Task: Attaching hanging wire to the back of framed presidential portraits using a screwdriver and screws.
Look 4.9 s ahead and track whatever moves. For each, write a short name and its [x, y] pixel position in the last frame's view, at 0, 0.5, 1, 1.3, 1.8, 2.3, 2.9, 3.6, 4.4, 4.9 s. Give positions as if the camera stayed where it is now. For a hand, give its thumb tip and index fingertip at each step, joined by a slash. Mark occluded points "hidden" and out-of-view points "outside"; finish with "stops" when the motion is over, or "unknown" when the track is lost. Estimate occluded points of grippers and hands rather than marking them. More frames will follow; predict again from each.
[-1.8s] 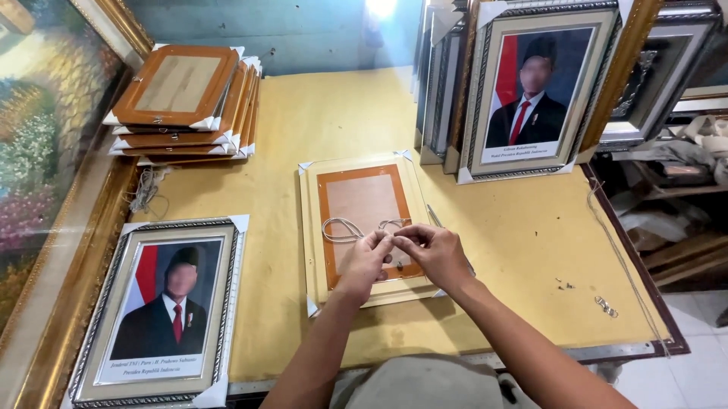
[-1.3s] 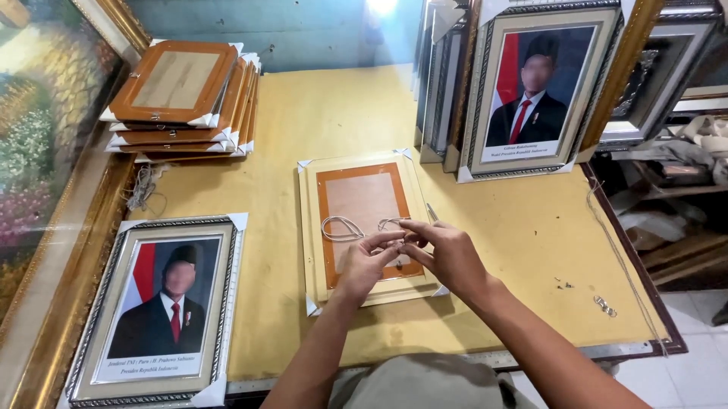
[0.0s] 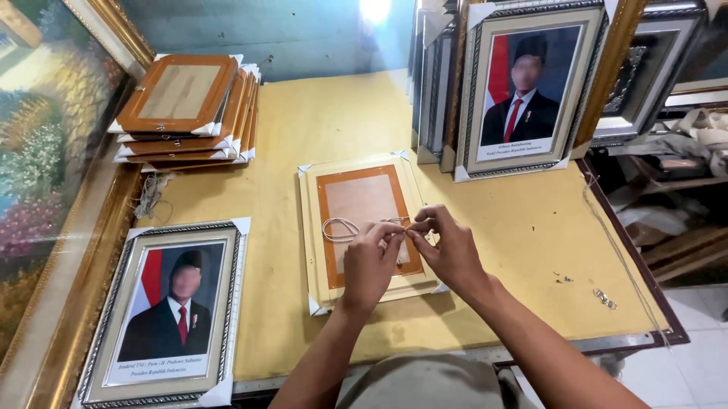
small metal D-ring hanger: [406, 231] [421, 250] hidden hidden hidden hidden hidden hidden [377, 257] [376, 253]
left hand: [401, 236]/[402, 233] [415, 255]/[418, 252] [458, 273]/[459, 268] [519, 275]/[514, 272] [533, 267]/[531, 266] [511, 268]/[512, 260] [371, 279]/[370, 276] [343, 266]/[343, 257] [372, 258]/[372, 249] [372, 255]/[368, 245]
right hand: [411, 236]/[416, 222] [426, 254]/[443, 261] [538, 281]/[552, 278] [630, 303]/[634, 293] [629, 276]/[625, 268] [646, 280]/[641, 271] [410, 260]/[407, 258] [366, 265]/[365, 260] [386, 258]/[386, 241] [382, 254]/[377, 246]

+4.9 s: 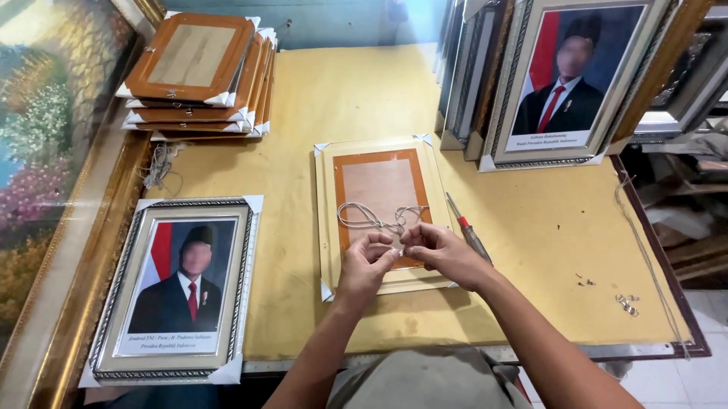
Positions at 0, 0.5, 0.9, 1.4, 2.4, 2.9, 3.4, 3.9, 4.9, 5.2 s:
small metal D-ring hanger: [400, 250] [404, 255] [405, 253] [409, 255] [414, 240] [417, 240] [414, 243] [412, 243] [416, 241] [412, 235]
left hand: [396, 252]/[391, 240] [398, 255]/[384, 239] [397, 253]/[378, 238] [407, 251]/[397, 233] [412, 246]/[410, 236] [412, 248]/[399, 225] [410, 250]/[392, 231] [403, 248]/[388, 232] [413, 244]/[415, 234] [409, 240]/[413, 241]
right hand: [408, 253]/[402, 243] [409, 261]/[399, 248] [404, 257]/[401, 249] [409, 262]/[413, 253] [418, 245]/[418, 236] [416, 250]/[416, 225] [421, 246]/[429, 221] [416, 249]/[422, 234] [420, 247]/[422, 237] [419, 240]/[417, 227]

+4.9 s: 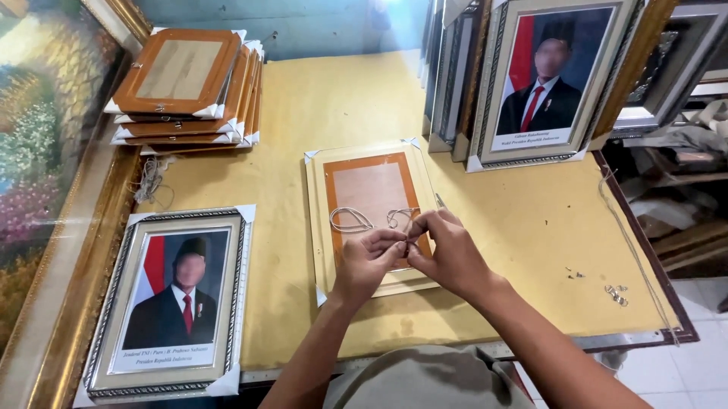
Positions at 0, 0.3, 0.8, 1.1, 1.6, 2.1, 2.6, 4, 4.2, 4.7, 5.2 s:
small metal D-ring hanger: [407, 241] [403, 235] [406, 235] [406, 238] [402, 247] [411, 258] [473, 273] [486, 274] [445, 282] [395, 290] [403, 255]
left hand: [405, 244]/[407, 234] [400, 241]/[404, 241] [406, 239]/[402, 242] [404, 238]/[404, 243] [393, 247]/[396, 249] [405, 261]/[406, 261] [471, 279]/[470, 277] [495, 273]/[493, 274] [450, 286]/[449, 283] [400, 293]/[401, 290] [403, 262]/[404, 251]
right hand: [411, 247]/[413, 237] [410, 240]/[408, 227] [407, 246]/[419, 253] [409, 244]/[418, 254] [410, 252]/[417, 255] [413, 260]/[425, 270] [473, 281]/[480, 294] [584, 243]/[588, 273] [502, 247]/[514, 266] [417, 253]/[417, 256] [406, 256]/[407, 252]

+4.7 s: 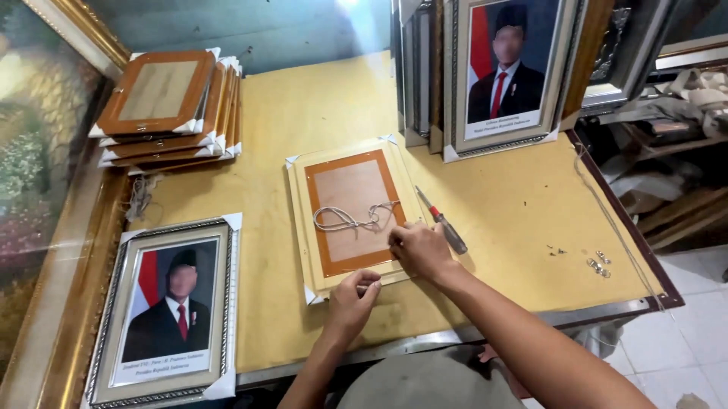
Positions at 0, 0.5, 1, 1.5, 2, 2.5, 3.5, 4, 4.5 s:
small metal D-ring hanger: [374, 282] [377, 246] [380, 233] [381, 232] [381, 232] [376, 234] [373, 231] stops
left hand: [378, 284]/[380, 281] [376, 253]/[376, 242] [378, 240]/[379, 232] [382, 236]/[379, 231] [381, 235]/[380, 233] [377, 238]/[374, 238] [374, 234]/[369, 233] stops
right hand: [394, 244]/[395, 247] [380, 247]/[382, 243] [386, 239]/[381, 227] [388, 238]/[380, 230] [386, 234]/[383, 220] [385, 237]/[393, 228] [379, 233]/[398, 227] [380, 234]/[395, 228] [383, 229]/[402, 223]

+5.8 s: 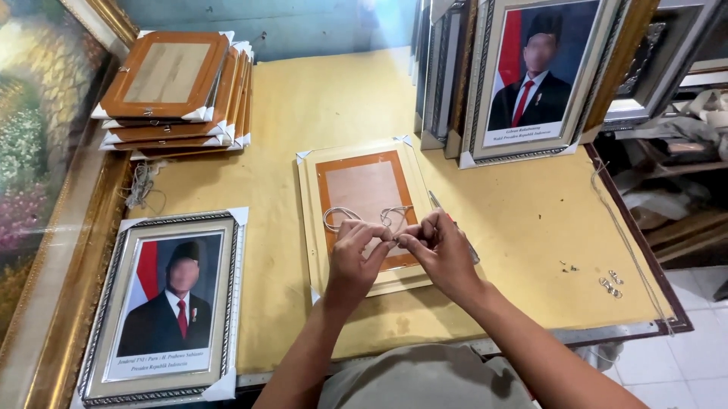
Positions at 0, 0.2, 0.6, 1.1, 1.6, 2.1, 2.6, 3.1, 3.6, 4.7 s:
small metal D-ring hanger: [396, 239] [398, 239] [399, 239] [400, 238] [402, 237] [395, 244] [398, 244] [380, 254] [386, 254] [390, 252]
left hand: [395, 242]/[389, 243] [396, 242]/[392, 243] [397, 239]/[394, 241] [398, 239]/[396, 241] [398, 238]/[396, 243] [393, 248]/[389, 250] [395, 247]/[395, 245] [377, 257]/[379, 259] [383, 256]/[379, 254] [388, 255]/[380, 248]
right hand: [402, 240]/[427, 238] [402, 242]/[430, 240] [407, 240]/[436, 240] [406, 241]/[433, 238] [407, 235]/[433, 228] [401, 242]/[415, 241] [398, 248]/[411, 239] [402, 263]/[399, 250] [390, 259]/[384, 250] [392, 255]/[388, 244]

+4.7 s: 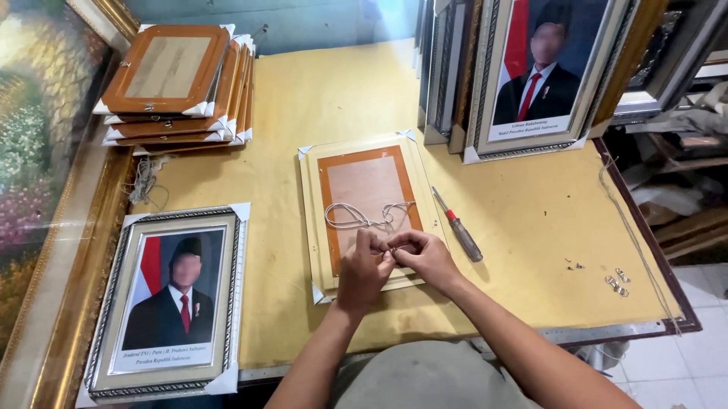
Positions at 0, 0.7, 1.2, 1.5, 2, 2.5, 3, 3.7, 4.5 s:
left hand: [389, 252]/[380, 246] [386, 251]/[388, 247] [381, 251]/[385, 249] [378, 248]/[382, 245] [384, 251]/[387, 242] [391, 250]/[388, 238] [397, 245]/[387, 236] [389, 242]/[378, 228] [393, 244]/[389, 233]

